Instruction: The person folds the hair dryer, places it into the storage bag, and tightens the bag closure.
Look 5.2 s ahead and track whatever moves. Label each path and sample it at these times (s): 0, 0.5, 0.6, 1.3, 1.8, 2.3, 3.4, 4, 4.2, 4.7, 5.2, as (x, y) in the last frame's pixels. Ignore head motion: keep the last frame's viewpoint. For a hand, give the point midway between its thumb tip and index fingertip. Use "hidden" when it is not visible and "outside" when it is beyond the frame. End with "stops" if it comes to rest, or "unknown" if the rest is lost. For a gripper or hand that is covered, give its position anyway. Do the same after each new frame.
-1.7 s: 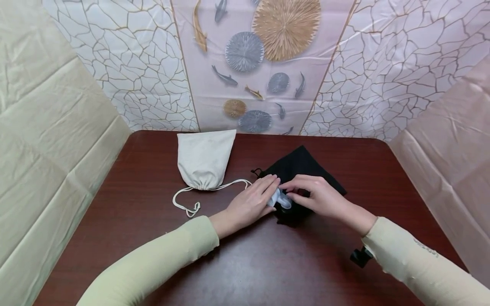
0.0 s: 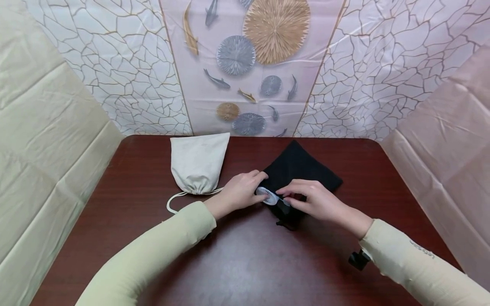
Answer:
small white folding hair dryer: (269, 197) (268, 196) (268, 196) (268, 196) (265, 207) (266, 206) (268, 201) (280, 182) (277, 177) (276, 181) hidden
black drawstring storage bag: (298, 174) (297, 174) (296, 175) (294, 179) (286, 182) (285, 183) (284, 183) (288, 170) (287, 170) (287, 171) (287, 174)
left hand: (272, 187) (266, 183) (264, 184) (254, 184) (250, 198) (249, 200) (248, 193) (255, 172) (249, 167) (228, 166) (214, 179)
right hand: (286, 196) (288, 195) (289, 196) (296, 213) (308, 222) (306, 227) (306, 217) (333, 188) (342, 185) (359, 194) (365, 183)

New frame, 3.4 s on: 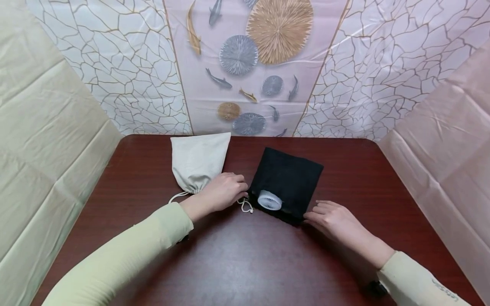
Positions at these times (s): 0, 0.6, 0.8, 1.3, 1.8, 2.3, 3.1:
small white folding hair dryer: (270, 201) (283, 182) (280, 177) (278, 180) hidden hidden hidden
black drawstring storage bag: (286, 183) (291, 170) (290, 169) (289, 170) (289, 173) stops
left hand: (250, 192) (258, 171) (251, 167) (230, 165) (217, 179) (236, 181) (251, 178)
right hand: (308, 216) (336, 187) (345, 184) (359, 193) (365, 183) (363, 165) (332, 173)

